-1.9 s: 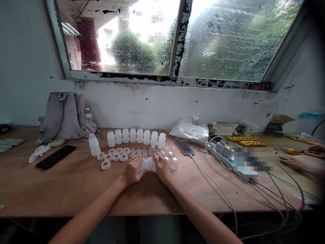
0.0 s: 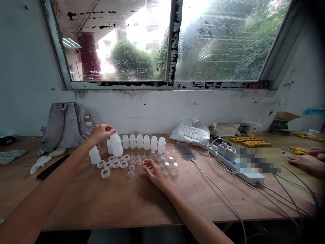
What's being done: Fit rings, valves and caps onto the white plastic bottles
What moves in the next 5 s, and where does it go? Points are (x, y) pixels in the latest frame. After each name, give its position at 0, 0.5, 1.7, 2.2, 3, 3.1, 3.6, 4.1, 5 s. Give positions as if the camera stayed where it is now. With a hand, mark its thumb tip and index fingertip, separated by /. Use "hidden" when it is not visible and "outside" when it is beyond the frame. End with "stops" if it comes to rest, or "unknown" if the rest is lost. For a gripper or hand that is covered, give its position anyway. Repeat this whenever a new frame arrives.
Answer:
white plastic bottle with cap: (116, 144) (103, 148) stops
white plastic screw ring: (106, 173) (106, 173) (107, 172) (130, 170) (136, 172) (138, 170) (144, 167) (146, 167) (150, 165)
clear silicone nipple valve: (131, 174) (131, 174) (131, 174) (131, 174) (135, 175) (138, 168) (142, 166) (144, 167) (149, 164)
left hand: (116, 131)/(113, 131) (104, 139)/(101, 139) (111, 171)/(107, 171) (130, 173)/(129, 168) (136, 167)/(137, 170) (137, 163)/(139, 167) (141, 161)/(145, 163) (144, 168)/(148, 165) (114, 145)/(112, 142)
right hand: (145, 167)/(144, 162) (144, 167)/(144, 163) (134, 186)/(128, 176) (142, 177)/(137, 177) (146, 174)/(141, 168) (144, 172)/(141, 167) (146, 166)/(145, 164) (149, 167)/(149, 165) (153, 169)/(147, 163)

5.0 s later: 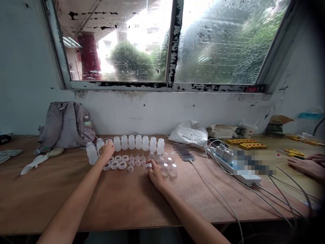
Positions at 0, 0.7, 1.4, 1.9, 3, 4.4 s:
white plastic bottle: (110, 145) (136, 165) (138, 165) (139, 166) (140, 166) (140, 168)
left hand: (113, 145)/(111, 142) (136, 160)/(138, 157) (142, 169)/(139, 159) (139, 169)/(140, 161) (139, 170)/(141, 161) (143, 173)/(142, 162)
right hand: (152, 169)/(146, 164) (150, 161)/(146, 158) (150, 161)/(150, 156) (148, 163)/(147, 157) (151, 160)/(150, 161) (153, 159)/(150, 160)

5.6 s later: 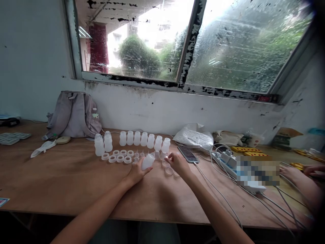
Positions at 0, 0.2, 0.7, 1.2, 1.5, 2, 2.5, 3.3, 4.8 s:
white plastic bottle: (148, 162) (148, 163) (149, 163) (149, 163) (149, 163) (150, 163) (149, 163) (149, 163) (127, 137)
white plastic screw ring: (151, 157) (152, 159) (153, 159) (153, 159) (153, 159) (154, 158) (153, 159) (153, 158) (126, 130)
clear plastic cap: (169, 169) (169, 169) (159, 172) (158, 170) (163, 153) (157, 156) (160, 153) (155, 156) (126, 127)
left hand: (152, 168)/(149, 159) (153, 170)/(150, 159) (153, 170)/(150, 159) (153, 170)/(150, 159) (153, 170)/(151, 159) (153, 171)/(151, 159) (153, 170)/(150, 160) (152, 171)/(150, 160) (129, 126)/(126, 127)
right hand: (165, 158)/(167, 160) (169, 164)/(172, 164) (161, 165)/(161, 161) (157, 167)/(159, 164) (168, 152)/(166, 145) (160, 156)/(157, 151) (164, 149)/(161, 147) (157, 154)/(156, 153) (154, 153)/(154, 152)

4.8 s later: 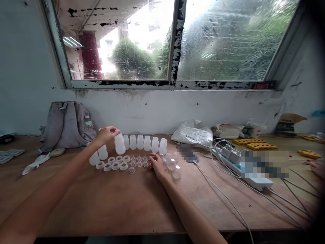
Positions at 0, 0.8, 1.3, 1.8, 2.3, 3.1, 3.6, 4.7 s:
white plastic bottle: (119, 143) (110, 146) stops
white plastic bottle: (126, 142) (126, 142) (126, 142) (126, 142) (126, 142) (126, 142) (126, 142) (116, 143)
white plastic screw ring: (118, 136) (112, 139) (109, 141) stops
clear plastic cap: (117, 133) (112, 136) (108, 138) stops
white plastic screw ring: (123, 166) (123, 166) (124, 166) (138, 158) (140, 171) (141, 164) (143, 163) (146, 162)
clear silicone nipple valve: (139, 163) (139, 163) (139, 163) (139, 163) (137, 174) (138, 164) (142, 161) (144, 162)
left hand: (120, 132)/(118, 132) (111, 137)/(109, 135) (126, 166)/(124, 166) (141, 160)/(138, 155) (144, 176)/(143, 169) (137, 161)/(139, 158) (139, 169)/(142, 162) (125, 146)/(125, 139)
right hand: (150, 157)/(150, 155) (148, 160)/(148, 157) (145, 164)/(144, 163) (146, 167)/(141, 167) (150, 163)/(146, 162) (143, 164)/(142, 164) (145, 163)/(148, 166) (148, 165)/(143, 160)

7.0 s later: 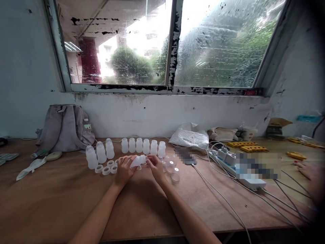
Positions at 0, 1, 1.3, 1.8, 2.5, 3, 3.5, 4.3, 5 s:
white plastic bottle: (137, 161) (137, 162) (136, 163) (137, 165) (140, 169) (141, 166) (137, 163) (140, 165) (146, 169)
white plastic screw ring: (143, 159) (144, 160) (143, 160) (144, 161) (145, 163) (145, 160) (140, 156) (144, 159) (151, 165)
clear silicone nipple valve: hidden (147, 160) (146, 160) (147, 160) hidden hidden (141, 153) (147, 156) (153, 162)
left hand: (137, 165)/(136, 156) (137, 166)/(138, 156) (137, 166)/(137, 156) (140, 168)/(139, 157) (146, 168)/(144, 165) (147, 169)/(144, 163) (141, 165)/(138, 163) (145, 169)/(142, 163) (148, 175)/(147, 167)
right hand: (148, 159)/(147, 157) (148, 159)/(147, 156) (148, 159)/(147, 158) (150, 156)/(148, 157) (146, 160)/(144, 157) (146, 160)/(144, 155) (160, 161)/(161, 154) (156, 154)/(157, 151) (153, 154)/(152, 157)

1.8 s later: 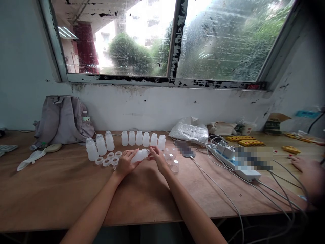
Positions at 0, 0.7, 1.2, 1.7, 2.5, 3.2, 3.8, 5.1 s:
white plastic bottle: (138, 157) (141, 160) (142, 158) (138, 155) (141, 157) (146, 161) (143, 162) (143, 160)
white plastic screw ring: (145, 153) (146, 155) (146, 153) (141, 149) (145, 152) (151, 157) (146, 154) (145, 152)
clear silicone nipple valve: (148, 152) hidden hidden (142, 145) (147, 148) (153, 155) hidden hidden
clear plastic cap: hidden hidden hidden (159, 153) (156, 150) (154, 154) (148, 149) (145, 149)
left hand: (141, 160)/(139, 149) (146, 160)/(145, 157) (147, 161)/(144, 155) (141, 157)/(139, 155) (145, 161)/(142, 155) (148, 166)/(147, 159) (148, 164)/(145, 160) (147, 165)/(144, 157)
right hand: (150, 148)/(148, 149) (147, 152)/(144, 150) (147, 152)/(145, 148) (160, 154)/(161, 147) (156, 146)/(157, 144) (153, 146)/(153, 150) (149, 150)/(149, 148) (146, 151)/(145, 149)

